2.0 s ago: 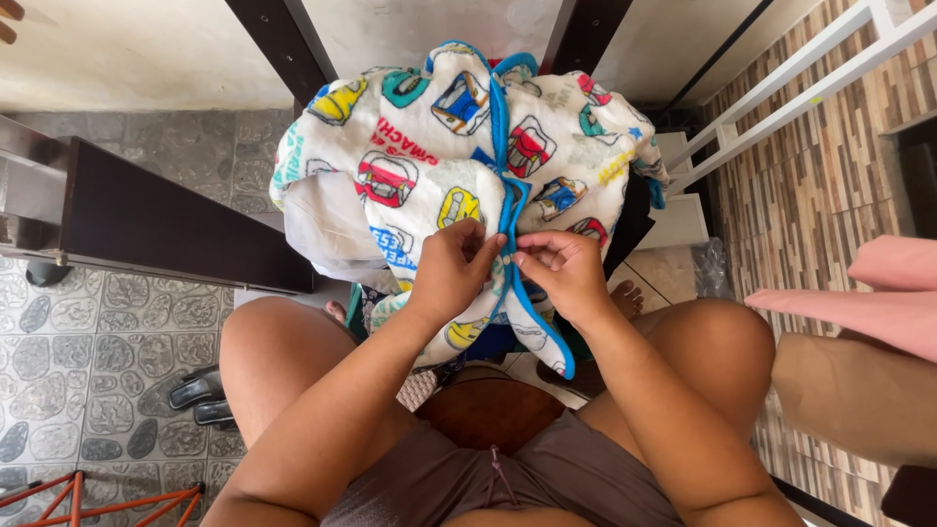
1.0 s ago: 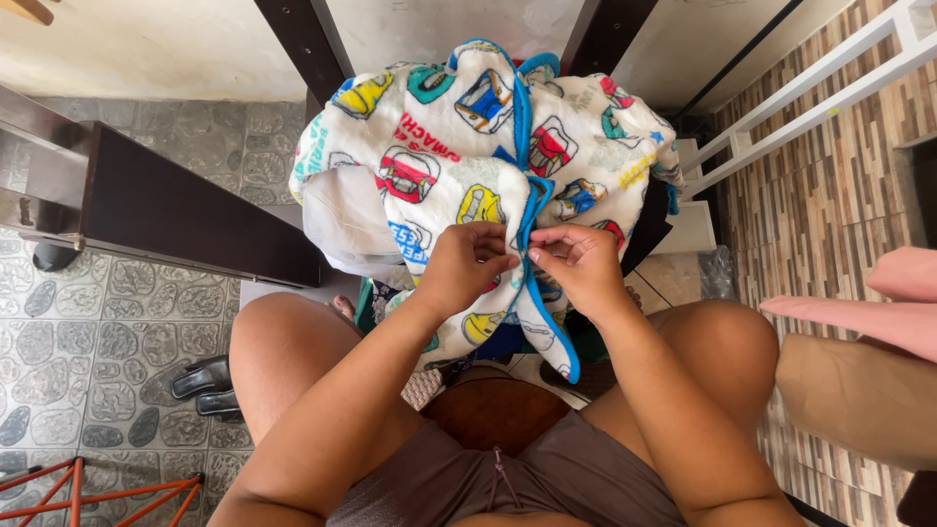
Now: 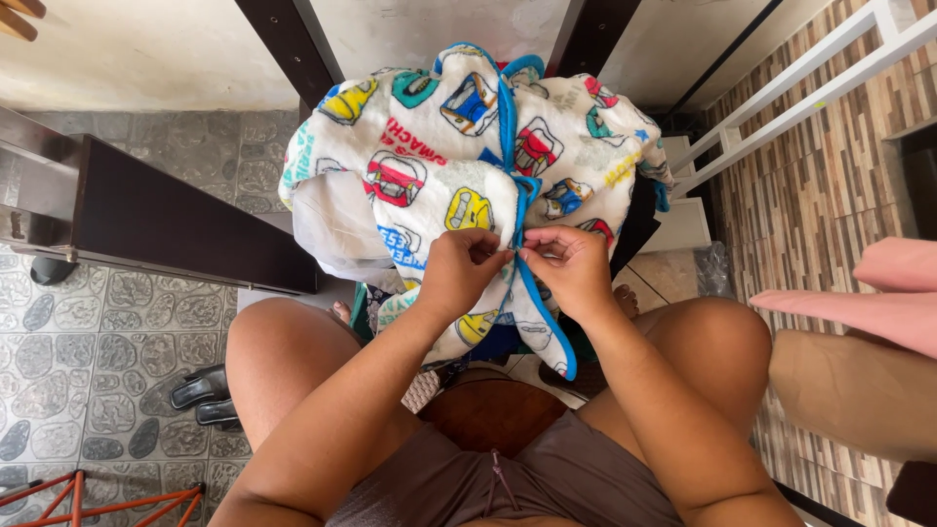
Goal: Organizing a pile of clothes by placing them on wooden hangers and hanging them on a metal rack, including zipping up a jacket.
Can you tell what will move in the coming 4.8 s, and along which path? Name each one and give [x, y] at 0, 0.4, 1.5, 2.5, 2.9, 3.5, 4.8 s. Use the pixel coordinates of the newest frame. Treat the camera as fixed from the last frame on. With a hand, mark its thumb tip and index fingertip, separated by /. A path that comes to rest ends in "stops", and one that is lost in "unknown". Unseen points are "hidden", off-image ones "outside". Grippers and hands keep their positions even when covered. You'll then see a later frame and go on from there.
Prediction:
white train-print fleece jacket with blue trim: [486, 179] [487, 179] [488, 180] [491, 196] [493, 201] stops
left hand: [504, 257]/[499, 248] [511, 260]/[504, 251] [508, 271]/[504, 262] [447, 219]/[406, 223] [380, 177]/[379, 192] [441, 186]/[420, 204] [442, 235]/[449, 205]
right hand: [521, 253]/[527, 230] [525, 256]/[527, 240] [527, 257]/[522, 251] [565, 237]/[597, 233] [606, 204]/[608, 208] [584, 206]/[619, 193] [565, 248]/[564, 208]

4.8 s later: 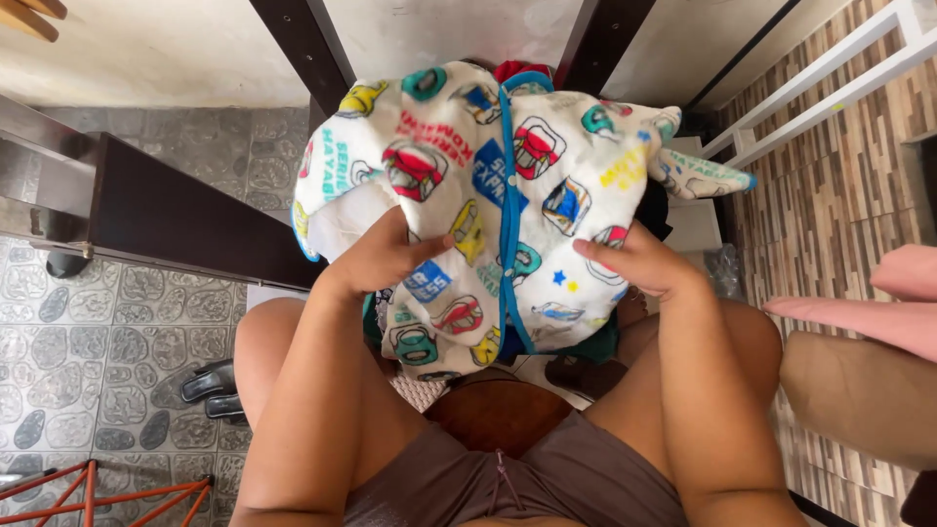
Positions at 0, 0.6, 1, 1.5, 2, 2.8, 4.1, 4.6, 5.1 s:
white train-print fleece jacket with blue trim: [498, 205] [505, 203] [505, 220] [514, 208] [507, 218] [494, 230] [496, 251] stops
wooden hanger with metal hook: hidden hidden hidden hidden hidden [506, 71] [599, 174] [605, 167] [611, 169]
left hand: [453, 238]/[460, 208] [441, 242]/[461, 215] [437, 194]/[431, 205] [391, 137]/[391, 125] [390, 130]/[379, 153] [412, 163]/[381, 145] [434, 190]/[442, 176] [440, 191]/[447, 180] [446, 189]/[448, 180]
right hand: [576, 251]/[575, 211] [629, 219]/[585, 200] [592, 229]/[594, 225] [670, 166]/[670, 122] [636, 154]/[643, 139] [598, 170]/[625, 141] [677, 174]/[648, 161] [665, 141]/[658, 162] [669, 141]/[659, 166]

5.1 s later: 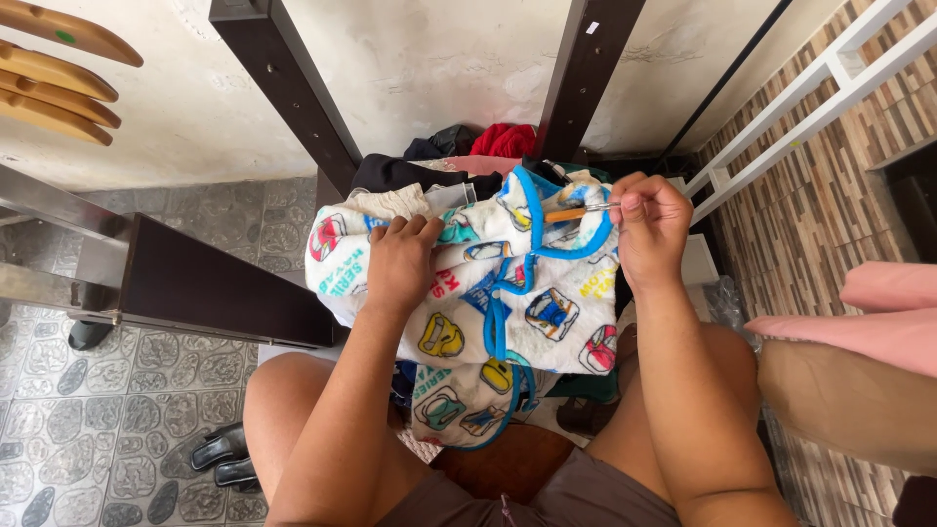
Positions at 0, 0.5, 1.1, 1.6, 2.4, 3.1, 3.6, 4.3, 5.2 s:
white train-print fleece jacket with blue trim: [490, 293] [481, 295] [666, 188] [772, 126] outside outside [738, 34] stops
wooden hanger with metal hook: [565, 215] [543, 197] outside outside outside outside outside hidden hidden
cream leggings with tulle skirt: [392, 202] [392, 202] [392, 202] [392, 202] [392, 202] [392, 202] [392, 202] [392, 202] [443, 229]
left hand: [438, 242]/[440, 233] [413, 222]/[405, 200] [686, 26]/outside outside outside outside [562, 45]/[541, 1] [443, 261]/[439, 218] [389, 246]/[407, 222]
right hand: [627, 187]/[624, 208] [582, 259]/[580, 245] [817, 89]/[820, 85] outside outside outside outside [521, 252]/[524, 185] [531, 246]/[535, 190]

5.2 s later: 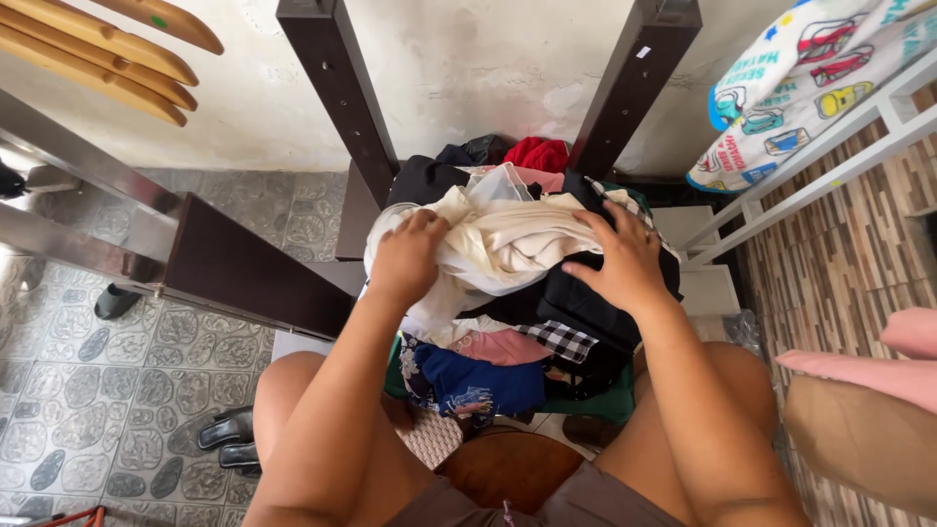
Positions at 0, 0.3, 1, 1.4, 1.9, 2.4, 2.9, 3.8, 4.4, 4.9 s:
cream leggings with tulle skirt: [483, 242] [490, 217] [513, 216] [521, 207] [486, 196] [514, 202] [501, 251] [527, 246] [521, 246] [522, 239]
left hand: [427, 253]/[447, 231] [400, 236]/[411, 189] [454, 186]/[486, 189] [500, 267]/[495, 219] [418, 199]/[411, 180] [500, 264]/[486, 229] [388, 173]/[421, 230] [443, 191]/[442, 194] [430, 185]/[405, 186] [471, 223]/[473, 199]
right hand: [568, 268]/[577, 214] [557, 274]/[582, 193] [529, 273]/[533, 233] [540, 244]/[539, 231] [581, 226]/[572, 234] [538, 248]/[540, 227] [602, 213]/[576, 218] [594, 217]/[608, 183] [608, 211]/[614, 194] [583, 236]/[586, 218]

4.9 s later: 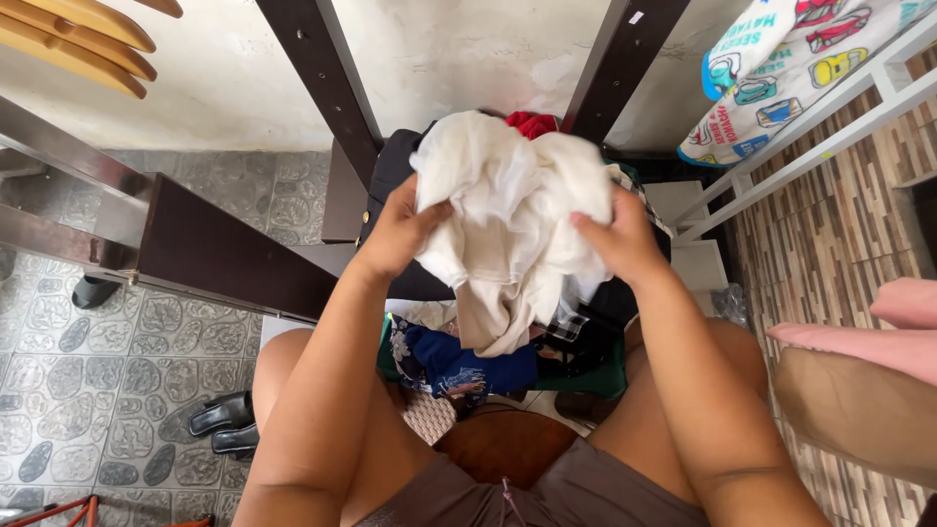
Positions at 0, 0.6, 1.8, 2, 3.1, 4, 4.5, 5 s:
cream leggings with tulle skirt: [507, 220] [499, 216] [505, 183] [505, 187] [513, 194] [510, 180] [513, 186] [512, 197]
left hand: [455, 205]/[456, 179] [462, 272]/[416, 199] [460, 222]/[460, 172] [442, 232]/[444, 191] [507, 259]/[494, 258] [443, 219]/[451, 235] [483, 245]/[466, 170] [477, 232]/[480, 241]
right hand: [571, 215]/[574, 196] [532, 284]/[535, 242] [593, 244]/[557, 197] [570, 221]/[561, 211] [571, 245]/[567, 199] [581, 222]/[583, 198] [611, 246]/[596, 213] [582, 246]/[565, 242]

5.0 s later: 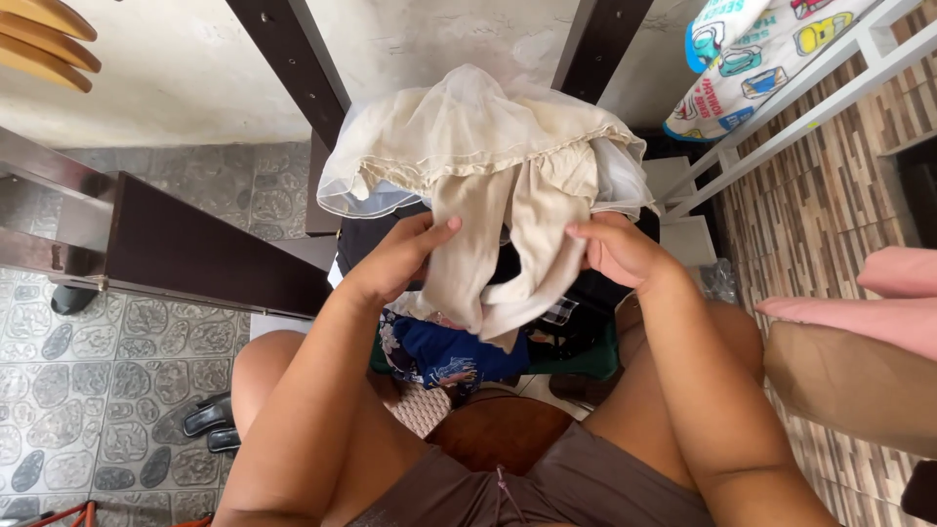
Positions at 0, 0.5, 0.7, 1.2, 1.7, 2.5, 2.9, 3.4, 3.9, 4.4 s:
cream leggings with tulle skirt: [495, 179] [486, 181] [482, 180] [483, 181] [492, 206] [495, 195] [492, 196] [490, 191] [490, 193] [493, 174]
left hand: [460, 216]/[465, 226] [435, 213]/[409, 232] [413, 164]/[393, 194] [446, 163]/[437, 175] [434, 206]/[403, 232] [488, 221]/[473, 165] [465, 203]/[460, 188] [431, 178]/[413, 187] [443, 237]/[429, 244] [388, 164]/[407, 171]
right hand: [569, 226]/[551, 222] [589, 252]/[589, 257] [620, 150]/[654, 132] [577, 154]/[579, 148] [615, 200]/[626, 193] [535, 191]/[549, 168] [552, 185]/[556, 170] [574, 173]/[582, 188] [553, 232]/[581, 230] [590, 183]/[595, 177]

